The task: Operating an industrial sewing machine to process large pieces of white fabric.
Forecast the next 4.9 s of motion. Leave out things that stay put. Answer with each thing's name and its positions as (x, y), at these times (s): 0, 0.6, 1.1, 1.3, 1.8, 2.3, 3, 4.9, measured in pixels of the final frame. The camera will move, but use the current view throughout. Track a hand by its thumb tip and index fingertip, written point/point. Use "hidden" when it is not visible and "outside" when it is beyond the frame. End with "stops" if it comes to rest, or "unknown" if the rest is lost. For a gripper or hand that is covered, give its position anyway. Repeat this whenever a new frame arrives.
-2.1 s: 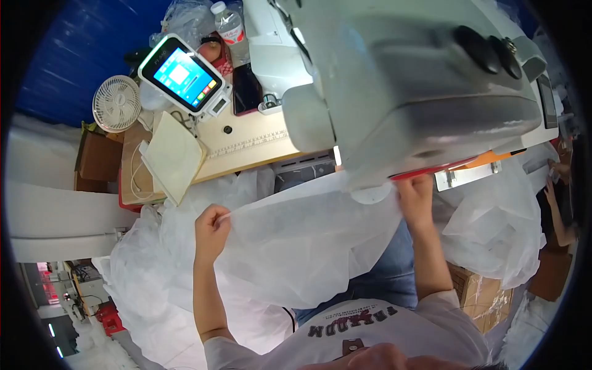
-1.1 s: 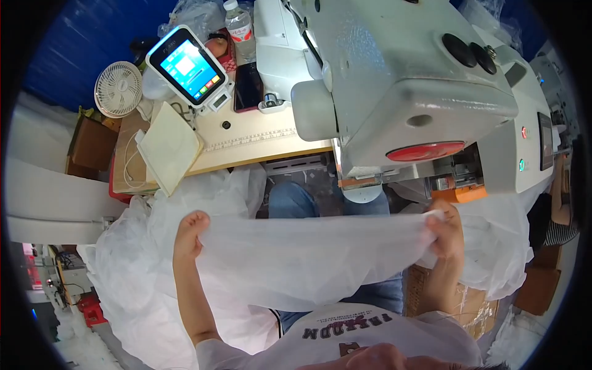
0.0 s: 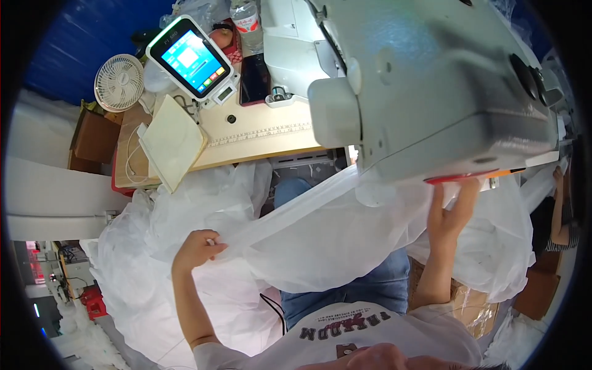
white translucent fabric piece: (333, 231) (300, 232) (325, 234) (329, 228) (342, 232) (327, 229) (335, 248) (375, 201)
left hand: (220, 244)/(214, 245) (177, 224)/(174, 223) (203, 207)/(199, 213) (212, 218)/(207, 227) (242, 221)/(235, 223) (228, 253)/(221, 249) (244, 249)/(239, 241) (141, 245)/(156, 253)
right hand: (454, 165)/(460, 156) (382, 181)/(392, 174) (446, 194)/(450, 193) (435, 178)/(444, 180) (459, 162)/(466, 156) (431, 172)/(441, 159) (438, 213)/(443, 208) (457, 218)/(464, 206)

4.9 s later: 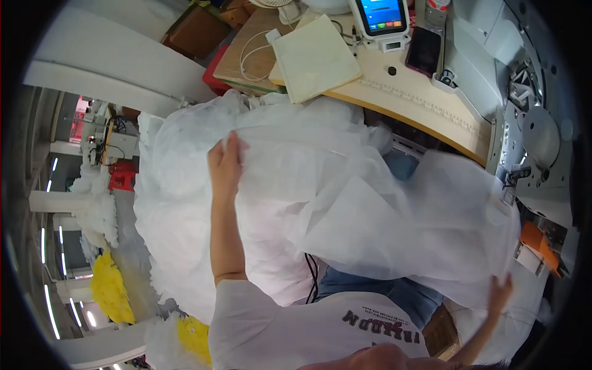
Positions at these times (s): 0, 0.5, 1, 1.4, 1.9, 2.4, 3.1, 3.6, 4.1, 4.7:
white translucent fabric piece: (449, 222) (502, 314) (502, 314) (502, 314) (502, 314) (502, 314) hidden hidden hidden hidden
white translucent fabric piece: (301, 171) (323, 184) (359, 224) (386, 233) (444, 234) (437, 225) (395, 208) (437, 239) (451, 231) (403, 201)
left hand: (236, 135)/(247, 151) (322, 265)/(335, 267) (412, 313)/(417, 309) (336, 208)/(345, 198) (409, 164)/(405, 173) (341, 203)/(338, 201) (264, 131)/(268, 126) (313, 141)/(310, 146) (319, 146)/(319, 145) (232, 164)/(236, 158)
right hand: (497, 282)/(507, 276) (354, 227)/(393, 162) (381, 165)/(393, 154) (441, 221)/(442, 216) (519, 213)/(516, 211) (518, 213)/(513, 213) (502, 209)/(517, 202) (528, 249)/(531, 246) (544, 237)/(554, 233) (482, 268)/(487, 261)

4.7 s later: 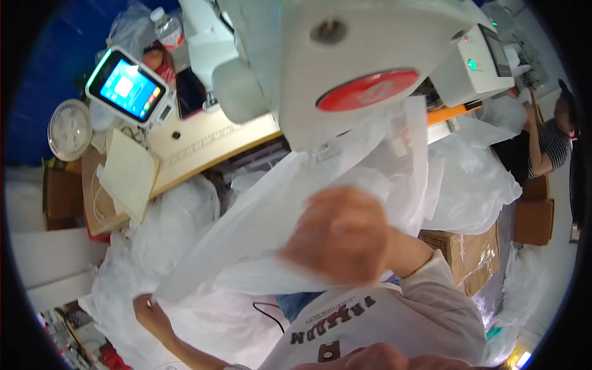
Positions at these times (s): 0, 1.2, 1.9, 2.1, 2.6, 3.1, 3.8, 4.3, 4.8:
white translucent fabric piece: (278, 213) (305, 217) (289, 226) (280, 230) (284, 230) (288, 228) (315, 202) (311, 194) (393, 184)
white translucent fabric piece: hidden hidden hidden hidden hidden hidden hidden (203, 279) (214, 266)
left hand: (146, 300)/(144, 294) (174, 247)/(172, 261) (194, 290)/(193, 288) (183, 291)/(186, 288) (177, 244)/(179, 242) (176, 237)/(174, 251) (166, 262)/(156, 265) (208, 285)/(196, 281) (167, 266)/(162, 264)
right hand: (324, 240)/(315, 237) (407, 129)/(414, 128) (390, 129)/(393, 119) (360, 136)/(369, 121) (368, 161)/(371, 154) (392, 139)/(398, 137) (434, 113)/(436, 105) (388, 178)/(389, 158) (461, 177)/(466, 165)

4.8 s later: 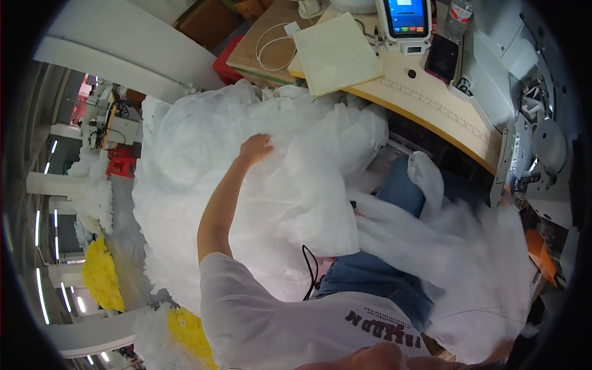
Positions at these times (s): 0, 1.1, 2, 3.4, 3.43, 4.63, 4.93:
white translucent fabric piece: (467, 268) (514, 324) hidden hidden hidden hidden hidden
white translucent fabric piece: (310, 185) (418, 240) (425, 213) (461, 236) (462, 234) (419, 226) (447, 235)
left hand: (273, 147)/(268, 141) (361, 144)/(370, 141) (300, 144)/(303, 136) (377, 147)/(362, 154) (379, 146)/(365, 154) (308, 135)/(310, 136) (335, 124)/(330, 130)
right hand: (502, 317)/(511, 313) (502, 266)/(505, 259) (516, 223)/(515, 215) (544, 244)/(544, 245) (546, 241)/(547, 241) (506, 235)/(510, 230) (528, 262)/(526, 260)

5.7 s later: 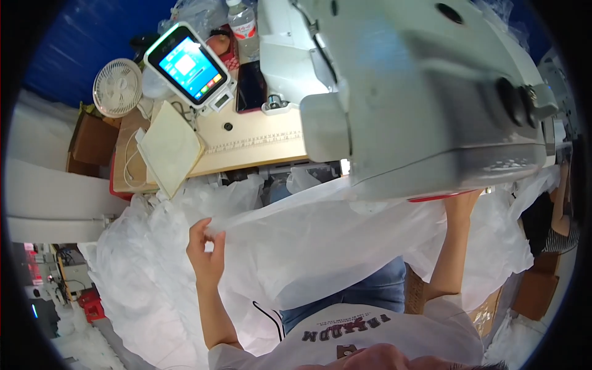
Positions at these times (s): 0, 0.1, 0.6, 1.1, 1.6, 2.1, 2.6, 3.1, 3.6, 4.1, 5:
white translucent fabric piece: (333, 240) (331, 238) (321, 241) (325, 253) (319, 248) (344, 238) (350, 231) (348, 229) (481, 249) stops
white translucent fabric piece: hidden hidden hidden hidden hidden hidden (228, 230) (229, 257) (227, 257) (309, 264) (302, 243)
left hand: (217, 228)/(216, 235) (217, 229)/(216, 231) (194, 249)/(196, 252) (223, 229)/(223, 233) (198, 229)/(196, 239) (255, 230)/(258, 234) (214, 217)/(210, 214) (227, 219)/(226, 215) (208, 230)/(210, 233) (309, 277)/(305, 265) (269, 200)/(270, 195)
right hand: (457, 166)/(466, 157) (460, 166)/(470, 155) (403, 183)/(415, 169) (416, 218)/(419, 215) (427, 189)/(434, 192) (461, 174)/(463, 172) (483, 182)/(481, 175) (443, 232)/(446, 211) (303, 255)/(304, 214) (366, 237)/(369, 219) (391, 183)/(390, 185)

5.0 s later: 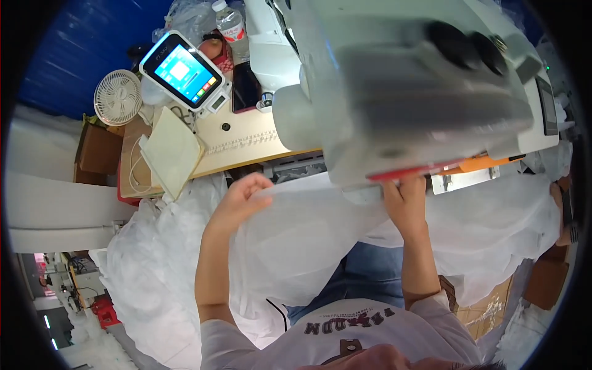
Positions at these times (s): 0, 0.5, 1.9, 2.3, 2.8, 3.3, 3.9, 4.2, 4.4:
white translucent fabric piece: (301, 236) (300, 244) (361, 261) (325, 243) (322, 243) (296, 239) (317, 240) (332, 239) (339, 237)
left hand: (268, 196)/(269, 191) (215, 272)/(217, 268) (221, 223)/(216, 235) (205, 213)/(202, 219) (206, 269)/(207, 268) (167, 205)/(166, 199) (201, 215)/(202, 225) (226, 214)/(223, 217) (220, 222)/(219, 219)
right hand: (388, 173)/(387, 174) (397, 176)/(401, 159) (513, 195)/(515, 191) (462, 151)/(466, 142) (425, 169)/(428, 153) (370, 177)/(383, 169) (443, 176)/(447, 173) (459, 153)/(466, 140) (460, 154)/(470, 139)

